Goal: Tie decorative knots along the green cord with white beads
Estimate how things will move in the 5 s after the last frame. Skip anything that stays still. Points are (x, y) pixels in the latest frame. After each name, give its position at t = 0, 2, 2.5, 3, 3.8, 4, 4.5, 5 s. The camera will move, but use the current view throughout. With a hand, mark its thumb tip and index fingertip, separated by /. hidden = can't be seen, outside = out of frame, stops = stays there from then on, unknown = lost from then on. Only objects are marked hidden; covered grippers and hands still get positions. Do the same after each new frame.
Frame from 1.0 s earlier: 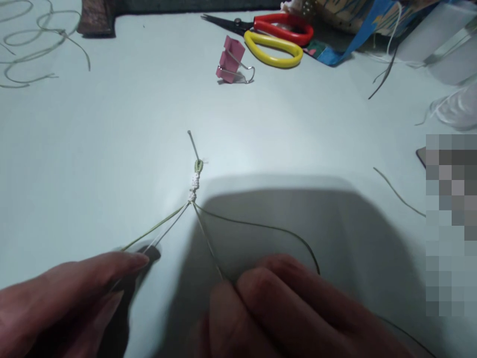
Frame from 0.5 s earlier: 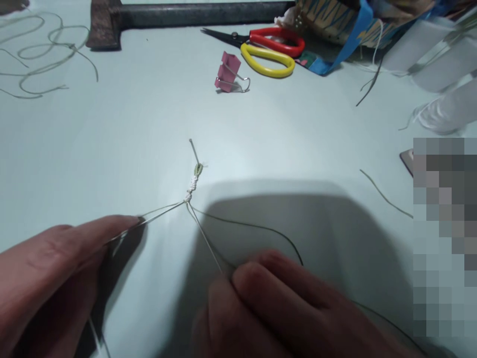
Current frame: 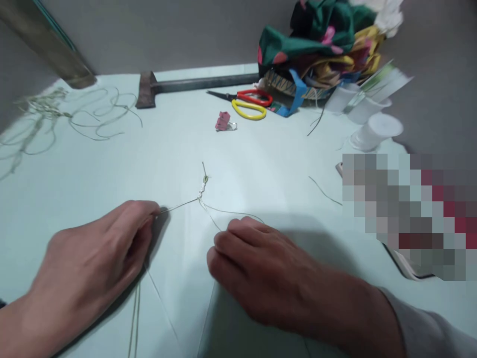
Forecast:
green cord with white beads: (200, 198) (202, 216) (206, 201) (205, 201) (202, 198) (203, 198) (201, 197) (199, 192)
right hand: (222, 254)/(223, 279) (292, 293)/(258, 293) (258, 227)/(249, 234) (259, 207)/(254, 219) (245, 195)/(255, 216) (237, 193)/(245, 216) (241, 206)/(254, 228) (231, 202)/(240, 219)

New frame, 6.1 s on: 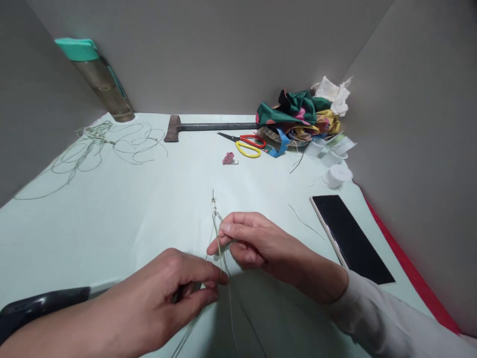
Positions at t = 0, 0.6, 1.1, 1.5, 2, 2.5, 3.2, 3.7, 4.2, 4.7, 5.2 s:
left hand: (217, 288)/(225, 302) (227, 234)/(222, 224) (192, 242)/(188, 258) unknown
right hand: (216, 226)/(229, 239) (213, 225)/(227, 232) (222, 226)/(232, 240) (216, 229)/(227, 244) (205, 230)/(218, 247) (209, 233)/(216, 253) (219, 256)/(218, 242) (235, 313)/(244, 325) (307, 216)/(292, 213) (220, 237)/(217, 250) (215, 239)/(210, 249)

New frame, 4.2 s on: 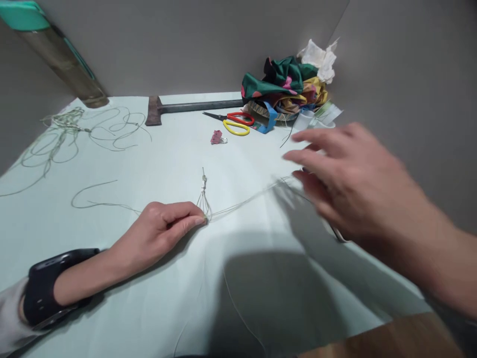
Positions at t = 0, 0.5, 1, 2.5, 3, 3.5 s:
left hand: (203, 216)/(203, 230) (200, 217)/(205, 229) (198, 217)/(206, 224) (189, 222)/(204, 212) (187, 248)/(205, 242) (200, 234)/(197, 251)
right hand: (293, 176)/(280, 178) (213, 211)/(210, 223) (207, 213)/(204, 223) (216, 215)/(215, 230) (214, 216)/(213, 227) unknown

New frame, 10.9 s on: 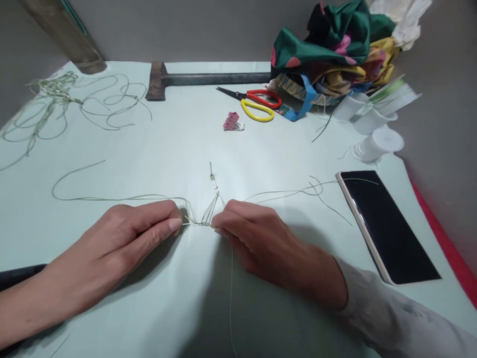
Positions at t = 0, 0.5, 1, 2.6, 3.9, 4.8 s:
left hand: (180, 221)/(162, 247) (178, 191)/(162, 214) (187, 152)/(178, 167) unknown
right hand: (230, 227)/(221, 243) (245, 237)/(231, 253) (246, 240)/(228, 254) (222, 235)/(214, 250) (242, 245)/(232, 256) (251, 246)/(244, 260)

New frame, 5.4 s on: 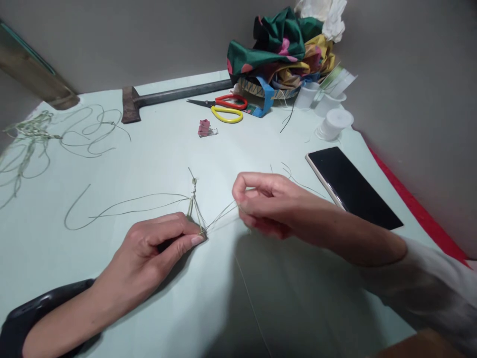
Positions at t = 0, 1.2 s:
right hand: (237, 212)/(248, 207) (252, 171)/(257, 178)

